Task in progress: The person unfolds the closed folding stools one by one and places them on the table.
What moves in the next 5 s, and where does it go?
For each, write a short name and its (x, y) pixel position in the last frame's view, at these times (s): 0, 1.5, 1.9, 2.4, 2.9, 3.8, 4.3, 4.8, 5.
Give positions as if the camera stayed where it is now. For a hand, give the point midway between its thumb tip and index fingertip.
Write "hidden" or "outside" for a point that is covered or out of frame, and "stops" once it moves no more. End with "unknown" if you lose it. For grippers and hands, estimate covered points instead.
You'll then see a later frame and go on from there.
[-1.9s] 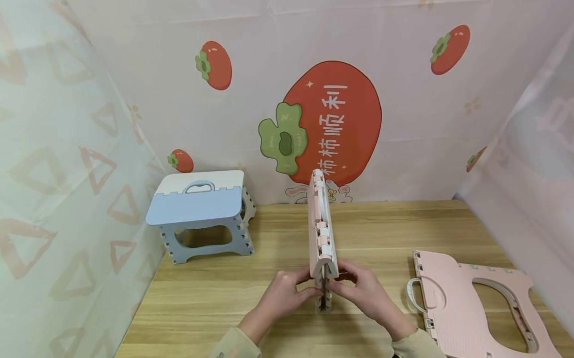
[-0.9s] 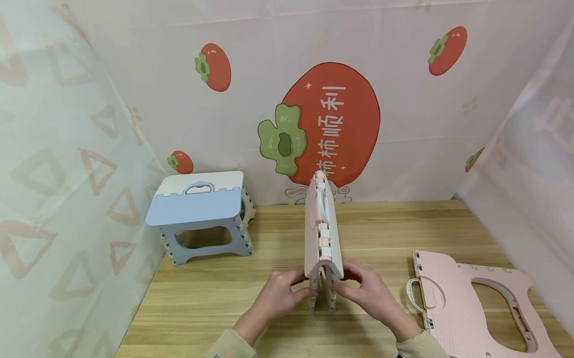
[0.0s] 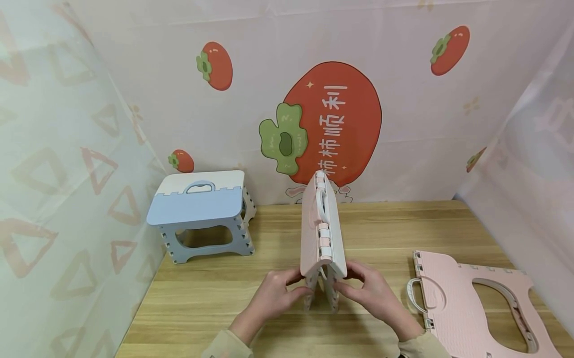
left hand: (309, 283) (302, 280) (301, 280) (300, 280) (298, 279) (296, 279) stops

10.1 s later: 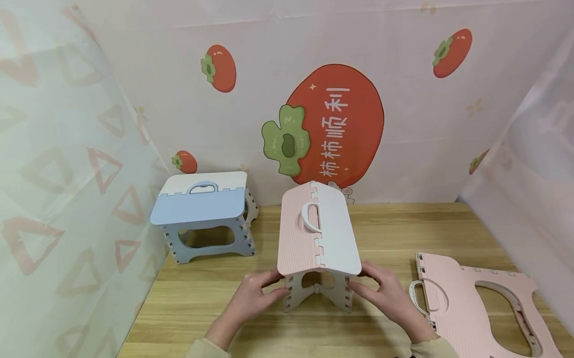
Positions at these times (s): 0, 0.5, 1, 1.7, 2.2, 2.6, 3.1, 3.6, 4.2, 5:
left hand: (286, 283) (267, 274) (264, 250) (299, 234) (304, 235) (303, 237) (302, 239) stops
right hand: (346, 276) (364, 259) (363, 240) (335, 232) (329, 233) (329, 234) unknown

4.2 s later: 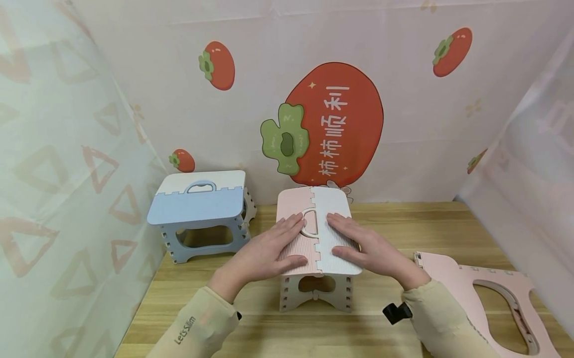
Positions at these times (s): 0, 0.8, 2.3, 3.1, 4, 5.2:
pink and white folding stool: (317, 246) (317, 246) (316, 246) (310, 243) (309, 232) (314, 222)
left hand: (301, 241) (301, 242) (348, 291) (334, 287) (317, 267) (290, 239)

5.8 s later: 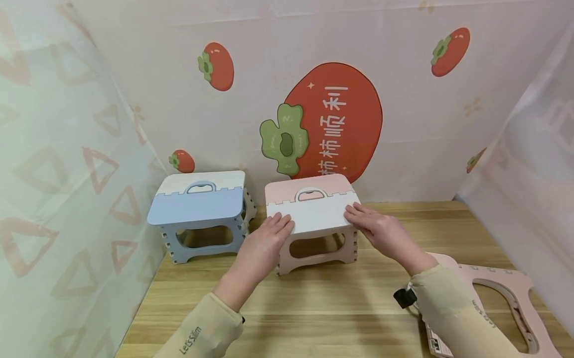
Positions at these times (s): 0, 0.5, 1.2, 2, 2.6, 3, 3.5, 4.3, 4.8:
pink and white folding stool: (313, 220) (310, 217) (305, 214) (299, 208) stops
left hand: (279, 234) (278, 227) (282, 224) (274, 215) (272, 213) (271, 212) (271, 213) (274, 216) (286, 240)
right hand: (347, 221) (343, 223) (338, 219) (329, 211) (326, 210) (324, 208) (324, 209) (342, 219) (379, 235)

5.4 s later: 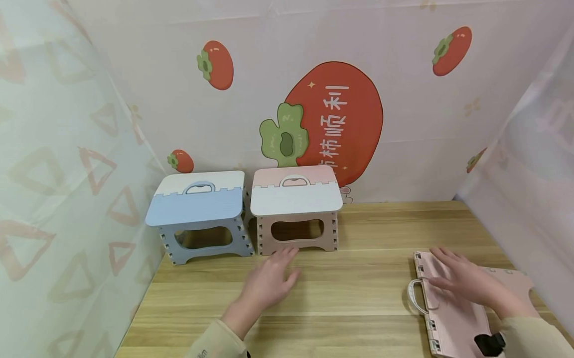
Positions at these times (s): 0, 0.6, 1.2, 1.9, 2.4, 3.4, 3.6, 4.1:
pink folding stool: (481, 309) (480, 309) (475, 310) (457, 307) (446, 304) (437, 301) (435, 301) (431, 300)
left hand: (295, 260) (306, 274) (321, 287) (345, 294) (358, 297) (363, 294) stops
right hand: (428, 265) (446, 280) (440, 279) (419, 277) (410, 276) (400, 274) (398, 273) (395, 273)

